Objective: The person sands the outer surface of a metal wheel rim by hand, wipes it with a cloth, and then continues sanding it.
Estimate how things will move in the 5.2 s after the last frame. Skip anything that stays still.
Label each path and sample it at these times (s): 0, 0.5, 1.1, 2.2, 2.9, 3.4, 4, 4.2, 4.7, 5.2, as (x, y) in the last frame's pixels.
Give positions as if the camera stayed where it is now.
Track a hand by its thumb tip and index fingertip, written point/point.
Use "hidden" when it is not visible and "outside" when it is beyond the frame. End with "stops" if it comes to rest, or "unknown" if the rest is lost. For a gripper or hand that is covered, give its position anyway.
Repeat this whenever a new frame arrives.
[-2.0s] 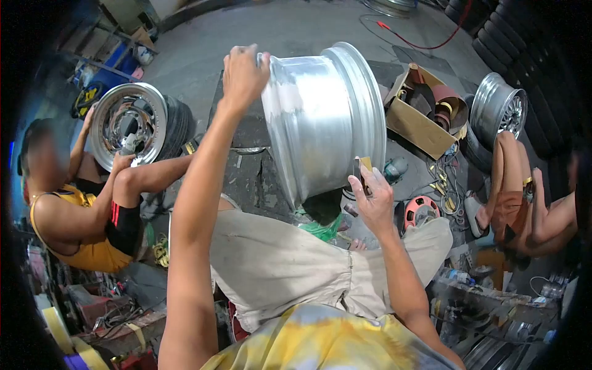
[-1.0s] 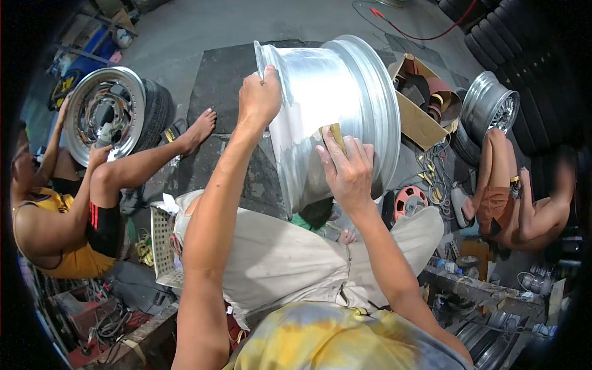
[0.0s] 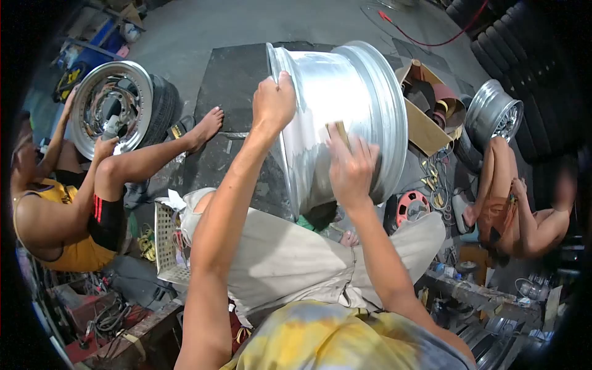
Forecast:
yellow sandpaper block: (337, 135) (338, 147) (338, 152) (354, 156) (359, 123) (356, 141) (352, 133) (350, 120) (346, 111) (340, 128)
right hand: (331, 145)/(334, 123) (334, 157)/(336, 134) (334, 161)/(337, 142) (343, 162)/(346, 143) (354, 134)/(354, 119) (349, 152)/(352, 133) (347, 138)/(345, 119) (345, 128)/(342, 109) (344, 132)/(341, 111) (336, 139)/(333, 120)

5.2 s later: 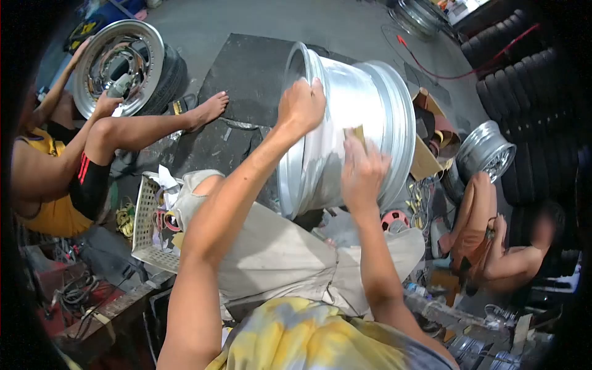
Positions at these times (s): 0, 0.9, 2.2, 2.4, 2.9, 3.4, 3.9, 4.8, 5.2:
yellow sandpaper block: (355, 139) (344, 139) (341, 122) (339, 140) (339, 124) (349, 125) (353, 142) (364, 126) (356, 118)
left hand: (317, 79)/(310, 96) (315, 79)/(306, 98) (313, 77)/(304, 93) (313, 76)/(305, 93) (314, 76)/(306, 92) (314, 77)/(304, 92) (314, 74)/(305, 90) (312, 67)/(303, 84) (314, 50)/(301, 64)
right hand: (349, 148)/(350, 130) (347, 155)/(348, 131) (347, 136)/(347, 115) (344, 154)/(344, 134) (340, 136)/(341, 114) (349, 140)/(351, 118) (348, 149)/(352, 129) (360, 140)/(361, 119) (353, 136)/(349, 117)

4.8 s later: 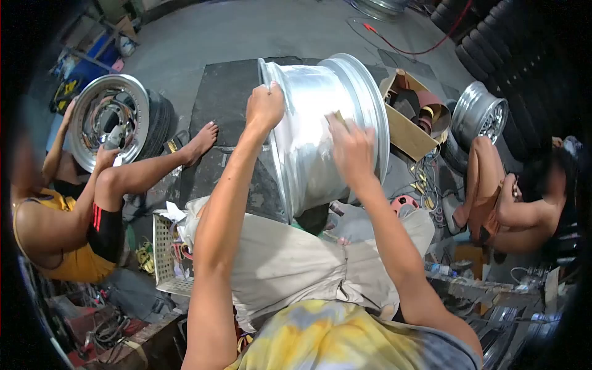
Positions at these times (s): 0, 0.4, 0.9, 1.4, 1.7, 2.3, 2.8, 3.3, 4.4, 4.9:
silver metal wheel rim: (326, 134) (322, 125) stops
yellow sandpaper block: (336, 122) (326, 116) (315, 105) (305, 92) (301, 84) (299, 88) (304, 113) (328, 104) (315, 101) (316, 111)
left hand: (274, 81)/(273, 98) (273, 65)/(267, 80) (268, 58)/(264, 74) (268, 59)/(264, 75) (269, 58)/(265, 74) (269, 60)/(266, 75) (267, 59)/(262, 75) (268, 62)/(263, 79) (268, 59)/(263, 73) (269, 57)/(261, 72)
right hand: (336, 136)/(331, 116) (328, 134)/(320, 117) (314, 113)/(307, 97) (308, 110)/(303, 96) (300, 99)/(296, 86) (296, 98)/(290, 91) (309, 126)/(301, 109) (330, 119)/(324, 103) (314, 114)/(309, 98) (319, 123)/(312, 108)

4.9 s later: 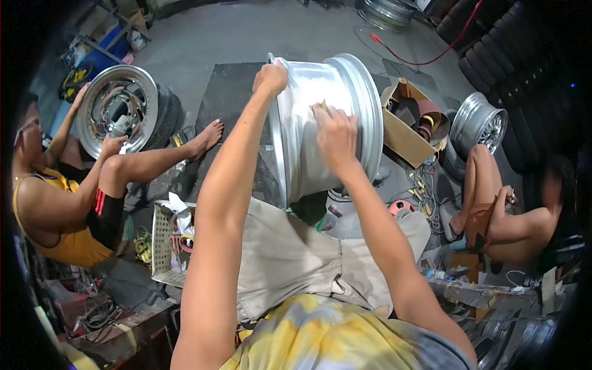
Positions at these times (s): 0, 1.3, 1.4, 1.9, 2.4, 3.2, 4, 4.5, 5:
yellow sandpaper block: (320, 110) (412, 176) (409, 177) (401, 177) (402, 180) (402, 179) (397, 173) (395, 173) (392, 171)
left hand: (278, 59)/(270, 73) (329, 196)/(339, 166) (323, 170)/(331, 139) (330, 183)/(338, 150) (311, 126)/(301, 93) (315, 125)/(308, 98) (312, 116)/(299, 81) (310, 110)/(298, 80) (301, 109)/(297, 84)
right hand: (322, 121)/(317, 107) (403, 177)/(409, 166) (400, 179)/(405, 167) (399, 178)/(402, 175) (400, 180)/(403, 179) (398, 179)/(401, 174) (397, 172)/(394, 177) (392, 171)/(395, 169) (387, 171)/(391, 168)

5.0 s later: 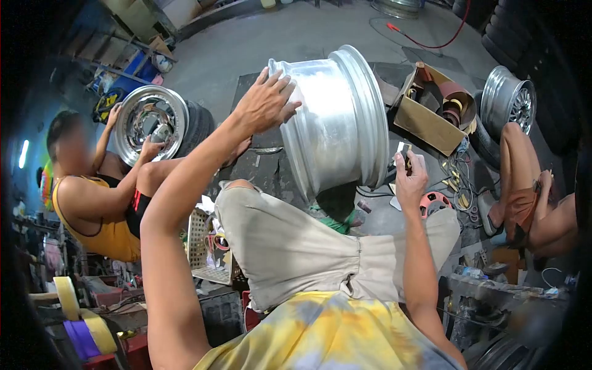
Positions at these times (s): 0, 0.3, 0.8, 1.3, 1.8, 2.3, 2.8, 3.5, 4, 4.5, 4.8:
yellow sandpaper block: (404, 155) (400, 151) (304, 115) (303, 116) (297, 106) (303, 120) (298, 106) (303, 122) (303, 118) (302, 135) (303, 136)
left hand: (298, 104)/(292, 82) (299, 109)/(295, 107) (277, 66)/(271, 69) (280, 67)/(275, 74) (278, 68)/(277, 75) (279, 68)/(277, 78) (278, 66)/(278, 78) (275, 68)/(273, 80) stops
right hand: (398, 156)/(404, 153) (396, 154)/(400, 149) (302, 123)/(303, 112) (307, 124)/(302, 113) (304, 116)/(297, 103) (304, 127)/(300, 115) (303, 119)/(298, 102) (310, 135)/(302, 116) (310, 133)/(303, 114) (306, 147)/(298, 128) (309, 151)/(300, 130)

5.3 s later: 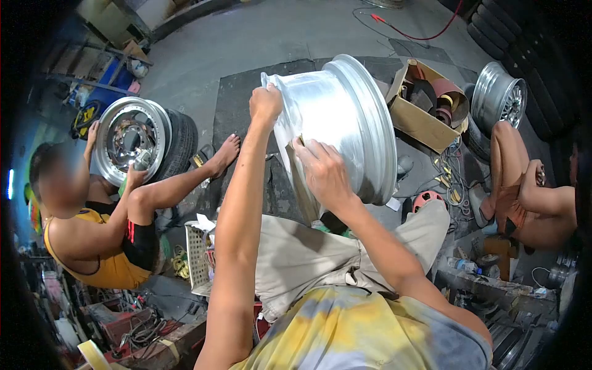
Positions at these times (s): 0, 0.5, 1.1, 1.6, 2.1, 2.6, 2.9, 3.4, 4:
yellow sandpaper block: (298, 145) (300, 166) (304, 163) (300, 140) (332, 125) (340, 125) (333, 129) (310, 115) (319, 120)
left hand: (271, 84)/(269, 96) (272, 83)/(270, 96) (272, 84)/(270, 96) (272, 83)/(272, 95) (274, 81)/(270, 93) (303, 139)/(278, 135) (274, 63)/(268, 74) (271, 72)/(269, 82) (272, 72)/(272, 82)
right hand: (307, 162)/(298, 138) (312, 183)/(301, 163) (313, 179)/(303, 159) (310, 157)/(299, 136) (330, 133)/(326, 123) (343, 127)/(347, 121) (334, 130)/(339, 127) (293, 116)/(308, 121) (310, 121)/(321, 120)

